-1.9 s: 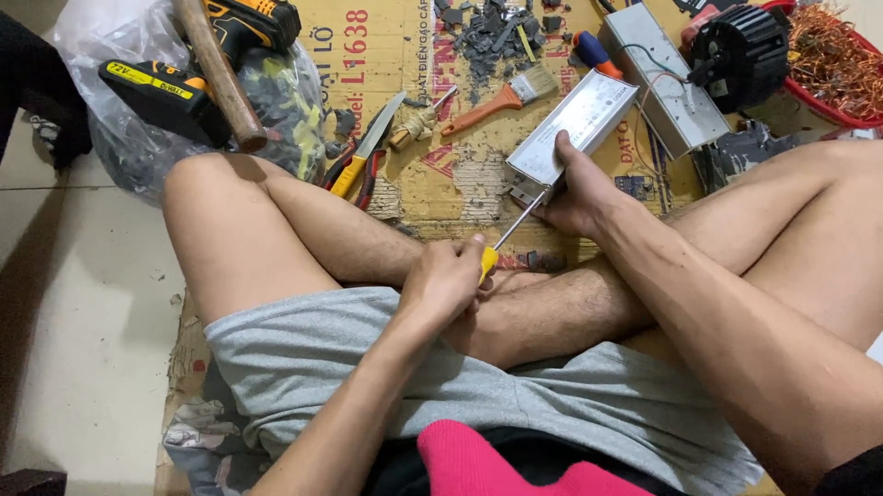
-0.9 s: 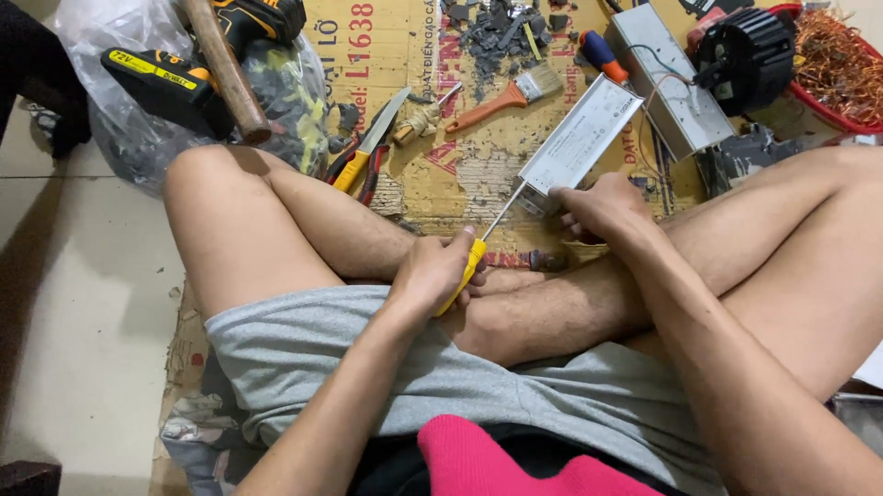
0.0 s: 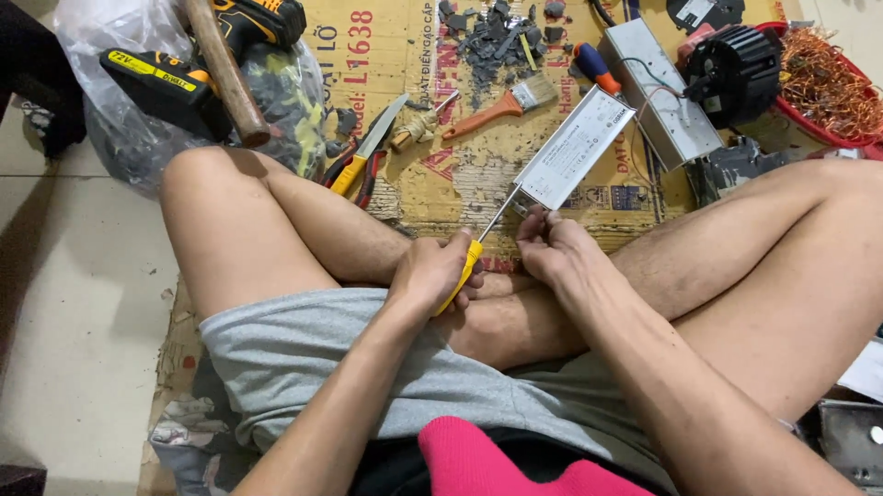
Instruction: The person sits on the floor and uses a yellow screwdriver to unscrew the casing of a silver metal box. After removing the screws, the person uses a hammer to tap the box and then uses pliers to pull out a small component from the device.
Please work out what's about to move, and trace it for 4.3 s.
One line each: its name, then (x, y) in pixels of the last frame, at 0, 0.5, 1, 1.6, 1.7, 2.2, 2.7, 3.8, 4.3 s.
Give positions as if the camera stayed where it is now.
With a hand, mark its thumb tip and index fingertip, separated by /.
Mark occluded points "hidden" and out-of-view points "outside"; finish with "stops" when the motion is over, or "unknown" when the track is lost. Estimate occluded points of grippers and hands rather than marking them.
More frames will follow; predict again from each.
yellow-handled screwdriver: (475, 247) (476, 248) (469, 251) (466, 240) (470, 239) (471, 248) (449, 250) (417, 222) (433, 183)
silver metal box with ribbed sides: (573, 150) (573, 150) (573, 150) (575, 140) (586, 139) (594, 158) (596, 187) (589, 194) (602, 167)
left hand: (473, 237)/(474, 273) (471, 239)/(474, 272) (461, 241)/(468, 274) (467, 246)/(473, 273) (470, 250)/(474, 275) (470, 254)/(467, 277) (454, 255)/(450, 254) (411, 230)/(412, 221) (439, 189)/(434, 181)
right hand: (557, 214)/(548, 213) (602, 171)/(597, 171) (785, 50)/(781, 75) (558, 127)/(559, 139) (575, 128)/(577, 149) (557, 200)/(554, 157) (566, 229)/(542, 172) (532, 256)/(537, 185) (540, 205)/(564, 157)

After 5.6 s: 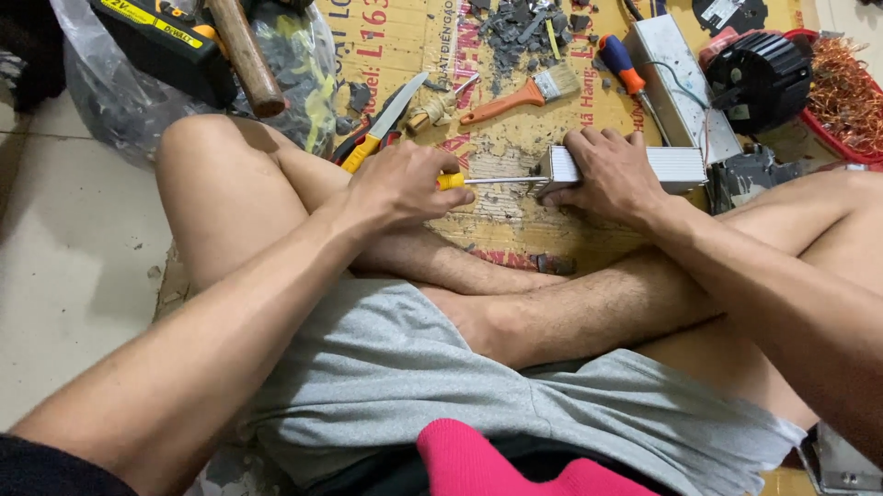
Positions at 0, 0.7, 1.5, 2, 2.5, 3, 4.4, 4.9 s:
left hand: (467, 186)/(449, 183) (460, 184)/(475, 166) (466, 188)/(455, 186) (465, 194)/(445, 198) (460, 198)/(443, 194) (452, 202)/(441, 193) (457, 221)/(444, 187) (455, 212)/(445, 183)

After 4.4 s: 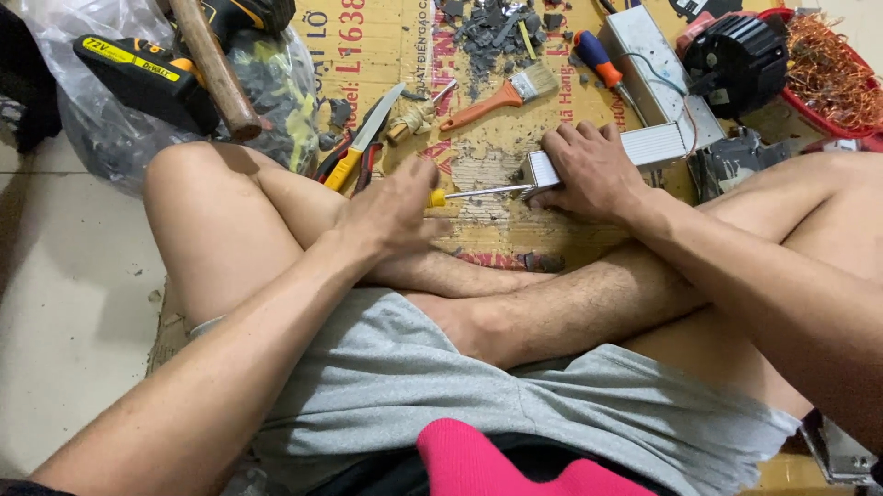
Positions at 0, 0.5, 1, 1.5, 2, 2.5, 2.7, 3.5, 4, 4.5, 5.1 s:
left hand: (444, 225)/(430, 193) (442, 216)/(430, 189) (434, 211)/(429, 186) (437, 209)/(425, 186) (435, 211)/(426, 186) (428, 213)/(422, 188) (431, 207)/(429, 195) (433, 210)/(425, 184) (437, 204)/(431, 197) (436, 208)/(429, 196) (444, 201)/(431, 199)
right hand: (534, 206)/(554, 157) (536, 204)/(556, 155) (536, 204)/(554, 155) (538, 203)/(554, 155) (537, 204)/(556, 155) (538, 203)/(552, 155) (541, 203)/(554, 155) (537, 205)/(553, 156) (537, 203)/(552, 157) (536, 206)/(551, 157) (520, 212)/(536, 144)

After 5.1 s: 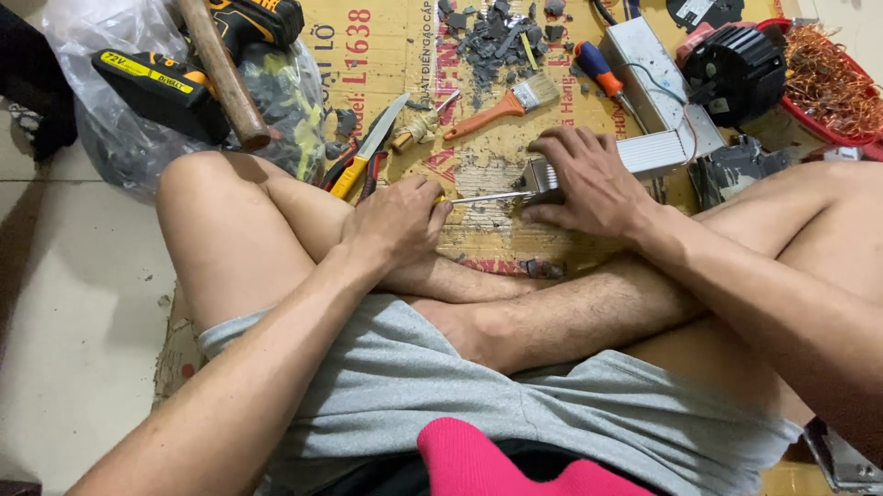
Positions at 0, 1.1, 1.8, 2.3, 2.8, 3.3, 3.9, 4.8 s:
yellow-handled screwdriver: (443, 203) (431, 189) (430, 191) (433, 192) (428, 168) (436, 181) stops
silver metal box with ribbed sides: (607, 165) (601, 165) (600, 168) (600, 168) (598, 139) (600, 183) (607, 171) (602, 175)
left hand: (443, 207)/(431, 205) (430, 197)/(420, 190) (432, 192)/(414, 195) (434, 193)/(414, 197) (426, 173)/(423, 186) (434, 192)/(434, 173) (444, 188)/(441, 183) (440, 183)/(442, 180)
right hand: (519, 217)/(533, 151) (523, 199)/(526, 195) (640, 90)/(637, 89) (730, 110)/(729, 77) (555, 158)/(563, 118) (550, 239)/(527, 173) (550, 220)/(539, 156) (544, 223)/(553, 161)

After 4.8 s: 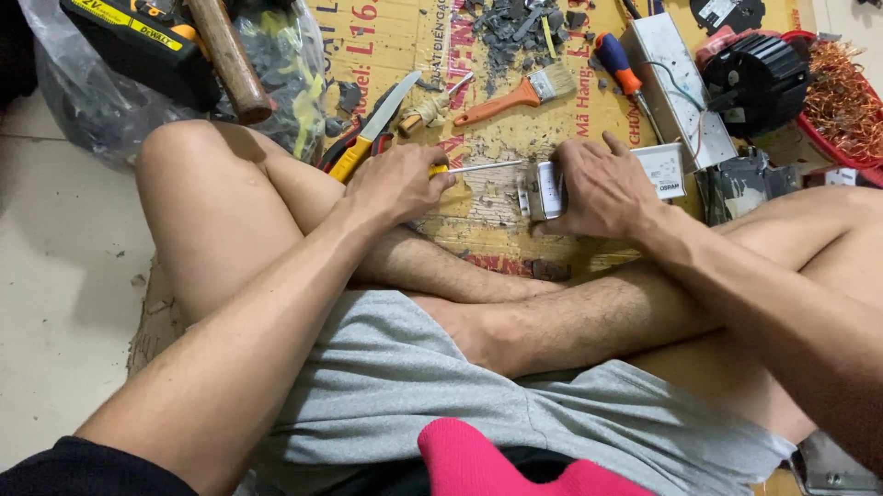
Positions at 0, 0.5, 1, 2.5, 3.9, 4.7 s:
yellow-handled screwdriver: (444, 171) (441, 166) (452, 164) (455, 170) (453, 191) (451, 192)
silver metal box with ribbed sides: (607, 180) (614, 197) (620, 189) (623, 192) (623, 204) (622, 201)
left hand: (444, 173)/(445, 170) (439, 175)/(437, 163) (446, 176)/(449, 157) (448, 177)/(449, 164) (444, 209)/(436, 191) (451, 206)/(431, 176)
right hand: (544, 224)/(560, 161) (561, 225)/(561, 170) (536, 210)/(564, 170) (537, 215)/(566, 177) (550, 234)/(563, 191) (547, 230)/(560, 188)

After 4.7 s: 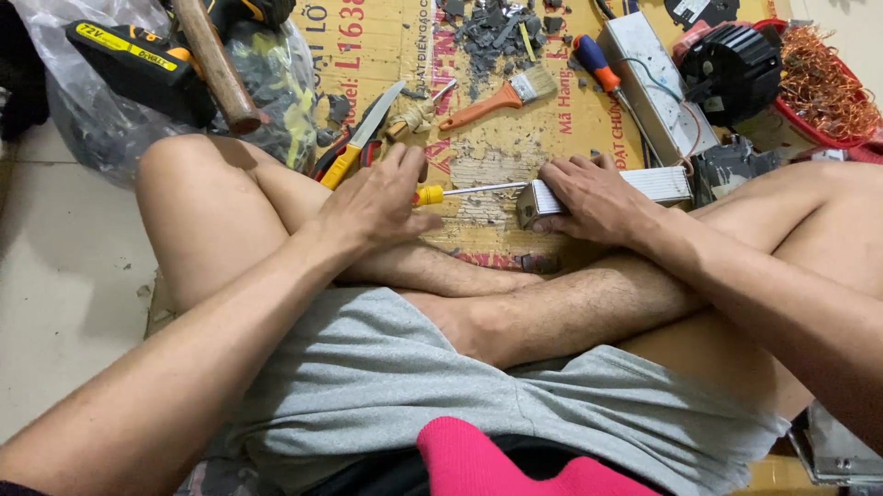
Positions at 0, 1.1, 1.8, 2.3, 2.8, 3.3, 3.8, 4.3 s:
yellow-handled screwdriver: (437, 194) (438, 193) (436, 191) (436, 191) (433, 194) (432, 194) (432, 193) (411, 170)
left hand: (438, 208)/(417, 181) (438, 195)/(418, 192) (432, 202)/(417, 187) (433, 194)/(418, 192) (431, 198)/(418, 192) (435, 199)/(419, 182) (434, 199)/(423, 186) (418, 172)/(404, 176)
right hand: (536, 227)/(546, 186) (531, 228)/(547, 188) (530, 230)/(547, 189) (525, 228)/(547, 189) (521, 192)/(532, 178) (523, 194)/(529, 186) (521, 189)/(530, 186) (515, 185)/(529, 177)

